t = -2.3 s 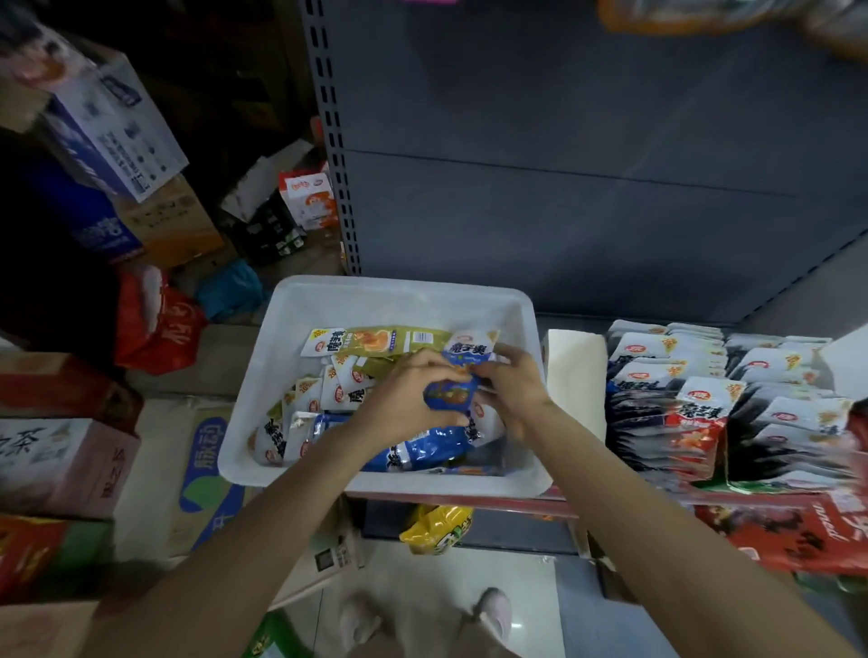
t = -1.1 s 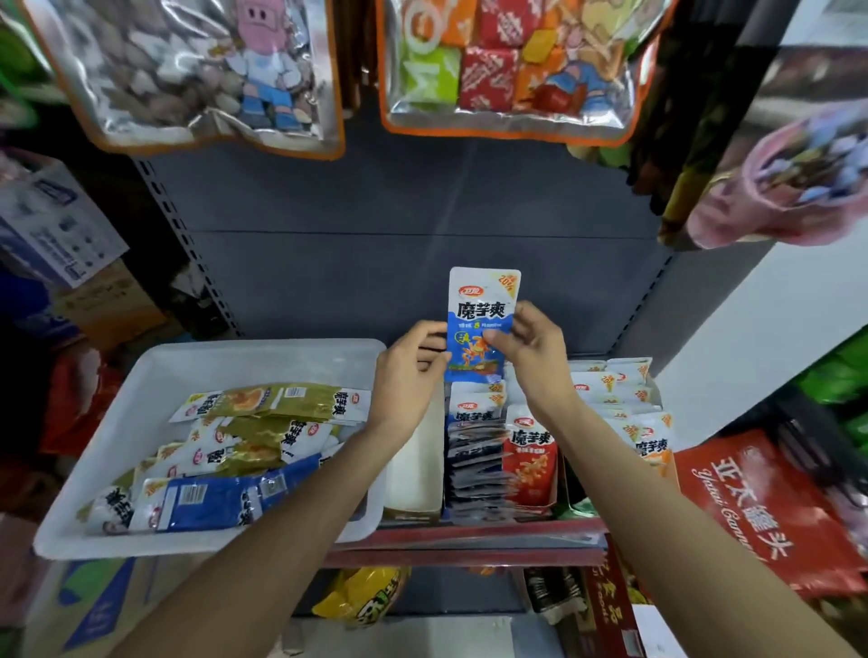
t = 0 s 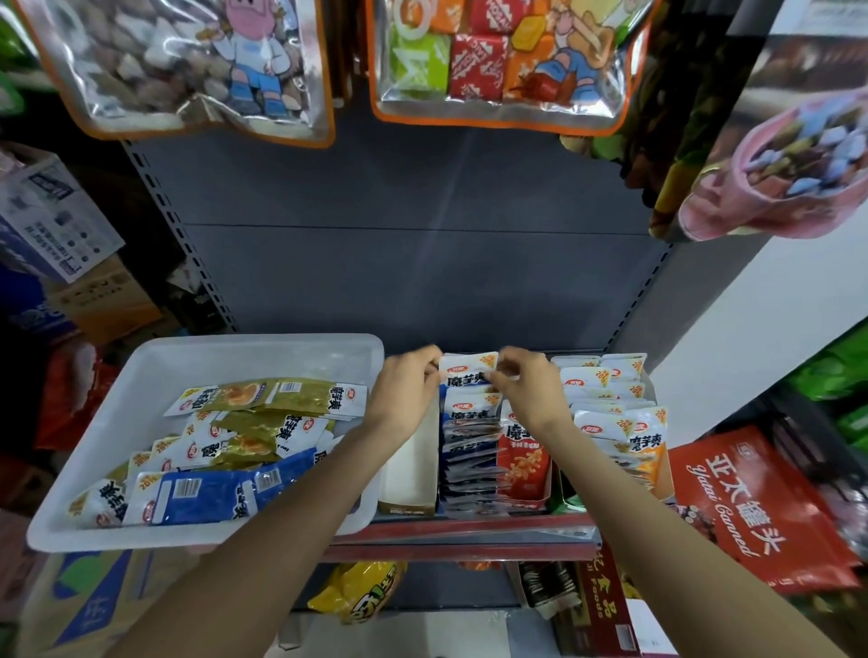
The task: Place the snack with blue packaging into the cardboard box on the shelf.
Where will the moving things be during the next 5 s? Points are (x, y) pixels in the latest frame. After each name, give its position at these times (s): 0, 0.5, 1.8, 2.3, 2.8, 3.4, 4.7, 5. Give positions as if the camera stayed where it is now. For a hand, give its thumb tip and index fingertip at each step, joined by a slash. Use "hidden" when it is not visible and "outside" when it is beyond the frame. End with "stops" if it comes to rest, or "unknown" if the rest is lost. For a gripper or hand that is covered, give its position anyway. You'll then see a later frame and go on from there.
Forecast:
blue snack packet: (282, 475) (282, 475) (281, 415) (425, 344) (466, 355) (468, 378) (487, 382) (487, 382)
blue snack packet: (201, 497) (201, 497) (201, 497) (201, 497) (201, 497) (201, 497) (214, 450) (227, 419)
left hand: (435, 369)/(438, 369) (418, 377)/(426, 360) (264, 414)/(275, 398) (393, 366)/(388, 359) (446, 356)/(439, 342) (445, 368)/(450, 359) (178, 458)/(181, 431) (181, 409)/(176, 411)
right hand: (487, 367)/(491, 376) (457, 366)/(452, 352) (313, 396)/(305, 350) (433, 343)/(430, 336) (484, 352)/(480, 351) (487, 375)/(496, 386) (249, 447)/(255, 421) (264, 379)/(285, 401)

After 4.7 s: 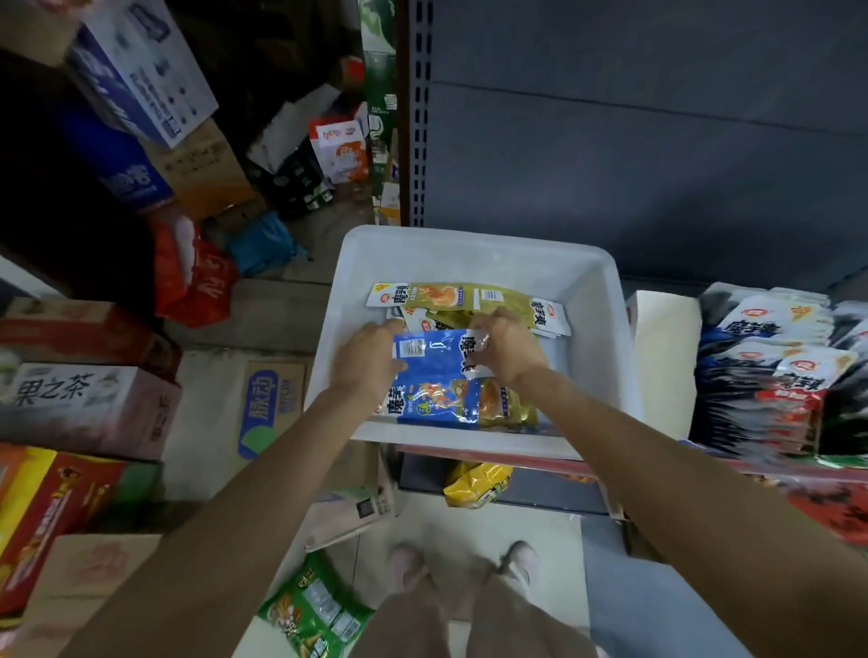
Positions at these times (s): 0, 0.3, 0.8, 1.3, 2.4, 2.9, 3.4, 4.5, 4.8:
blue snack packet: (439, 354) (479, 326) (652, 279) (832, 261) (800, 316) (763, 321) stops
blue snack packet: (429, 399) (429, 399) (429, 399) (429, 399) (429, 399) (429, 399) (429, 399) (459, 371) (525, 320)
left hand: (405, 358)/(400, 330) (439, 310)/(434, 312) (582, 338)/(610, 313) (726, 310)/(754, 248) (766, 303)/(805, 256) (701, 305)/(710, 281) (439, 371)/(437, 338) (448, 357)/(446, 358) (478, 299)/(464, 277)
right hand: (471, 355)/(470, 329) (508, 286)/(507, 311) (663, 263)/(668, 259) (840, 251)/(845, 231) (809, 301)/(809, 286) (760, 320)/(757, 293) (507, 379)/(500, 348) (501, 369)/(497, 342) (559, 338)/(571, 339)

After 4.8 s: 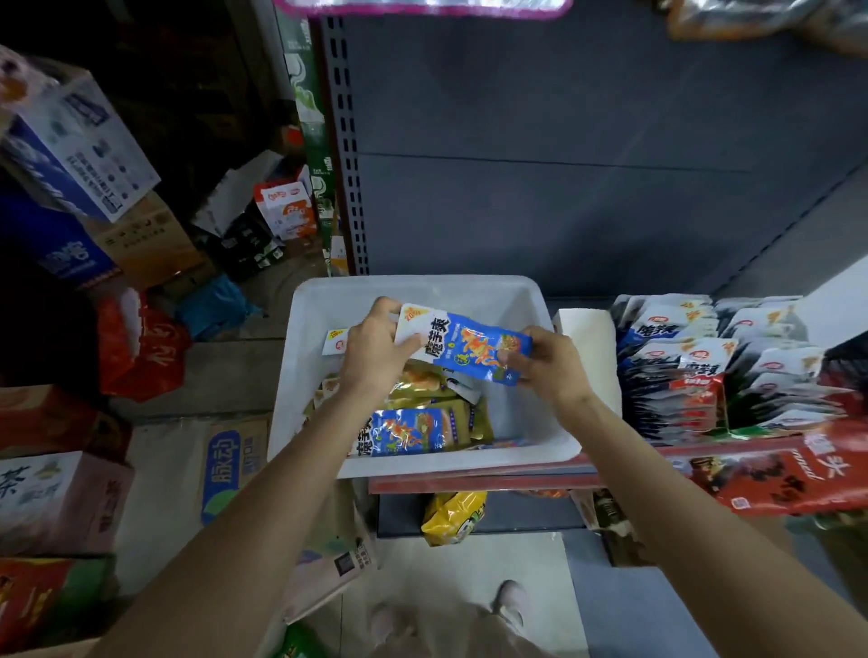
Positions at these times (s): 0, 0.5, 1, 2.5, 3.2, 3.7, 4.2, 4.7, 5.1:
blue snack packet: (462, 345) (659, 301) (701, 314) (659, 333) (659, 333) hidden hidden hidden hidden
blue snack packet: (400, 431) (400, 431) (400, 431) (423, 428) (483, 392) (624, 322) (690, 328) (680, 333) (684, 321)
left hand: (421, 331)/(406, 314) (626, 284)/(624, 286) (656, 296)/(660, 294) (433, 414)/(423, 395) (436, 380)/(437, 388) (595, 313)/(586, 313) (660, 312)/(652, 307) (664, 313)/(662, 311) (548, 345)/(549, 331)
right hand: (497, 358)/(506, 357) (670, 314)/(672, 304) (696, 315)/(700, 324) (465, 428)/(467, 426) (498, 389)/(500, 395) (629, 338)/(639, 335) (698, 312)/(693, 299) (687, 321)/(680, 314) (590, 347)/(581, 327)

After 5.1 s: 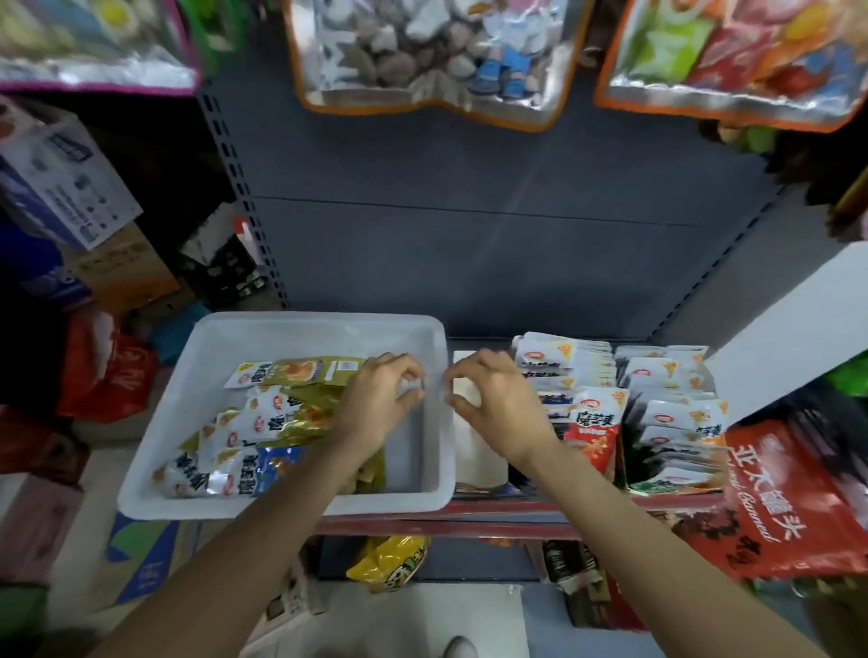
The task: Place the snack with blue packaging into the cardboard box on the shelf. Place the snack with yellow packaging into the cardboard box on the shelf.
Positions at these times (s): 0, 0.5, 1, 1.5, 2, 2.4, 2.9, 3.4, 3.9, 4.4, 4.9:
blue snack packet: (262, 469) (272, 471) (271, 448) (373, 367) (518, 354) (550, 363) (550, 367) (540, 370) hidden hidden hidden
left hand: (420, 389)/(423, 375) (271, 460)/(272, 419) (273, 459)/(271, 420) (344, 363)/(340, 354) (492, 339)/(493, 336) (533, 353)/(534, 338) (528, 353)/(537, 355) (357, 406)/(364, 390) (271, 483)/(283, 397) (265, 432)/(280, 395) (266, 413)/(272, 410)
right hand: (452, 393)/(447, 373) (313, 473)/(318, 428) (314, 409)/(315, 414) (428, 383)/(426, 371) (559, 363)/(554, 351) (566, 354)/(568, 356) (567, 353)/(562, 355) (411, 397)/(406, 382) (339, 479)/(318, 396) (345, 433)/(328, 393) (317, 425)/(327, 412)

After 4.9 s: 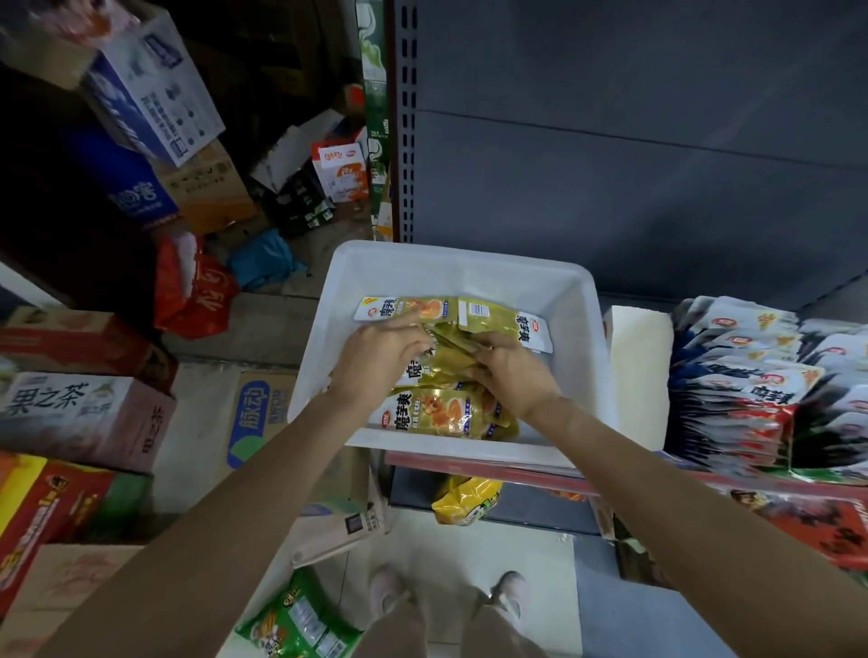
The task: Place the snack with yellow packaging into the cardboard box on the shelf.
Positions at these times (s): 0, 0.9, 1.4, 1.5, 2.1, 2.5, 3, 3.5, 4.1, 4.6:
yellow snack packet: (454, 345) (659, 305) (667, 300) (674, 298) (650, 325) (633, 351) stops
yellow snack packet: (502, 322) (502, 322) (502, 322) (502, 322) (502, 322) (502, 322) (502, 322) (475, 320) (644, 290) (653, 334)
left hand: (419, 350)/(424, 347) (641, 303)/(635, 294) (669, 279)/(664, 269) (669, 269)/(671, 268) (637, 283)/(637, 282) (637, 281)/(631, 273) (465, 342)/(447, 301) (462, 343)/(456, 297) (583, 305)/(580, 303) (614, 358)/(583, 290)
right hand: (465, 367)/(468, 355) (701, 281)/(717, 268) (708, 288)/(705, 288) (719, 279)/(715, 275) (693, 287)/(685, 290) (686, 286)/(679, 277) (506, 333)/(510, 298) (493, 327)/(487, 326) (699, 259)/(701, 260) (668, 297)/(655, 293)

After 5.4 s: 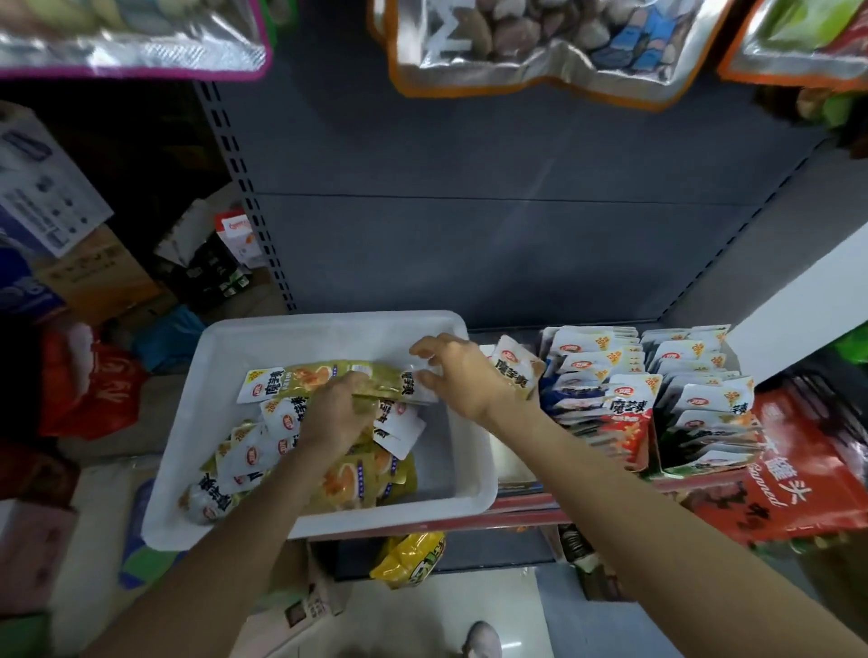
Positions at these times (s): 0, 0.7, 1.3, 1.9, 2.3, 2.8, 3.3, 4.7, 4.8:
yellow snack packet: (389, 381) (352, 387) (487, 342) (517, 390) (507, 383) (495, 381) stops
yellow snack packet: hidden hidden (366, 380) (366, 380) (366, 380) (372, 379) (371, 394) (515, 364) (512, 376)
left hand: (380, 410)/(365, 376) (345, 412)/(331, 354) (443, 360)/(434, 354) (485, 405)/(450, 342) (483, 403)/(452, 349) (333, 431)/(318, 391) (315, 443)/(303, 394) (469, 366)/(457, 338) (470, 367)/(457, 339)
right hand: (420, 370)/(412, 346) (415, 386)/(405, 384) (516, 309)/(515, 303) (523, 353)/(503, 338) (508, 353)/(491, 326) (388, 394)/(386, 370) (387, 407)/(386, 400) (553, 314)/(536, 314) (548, 320)/(532, 322)

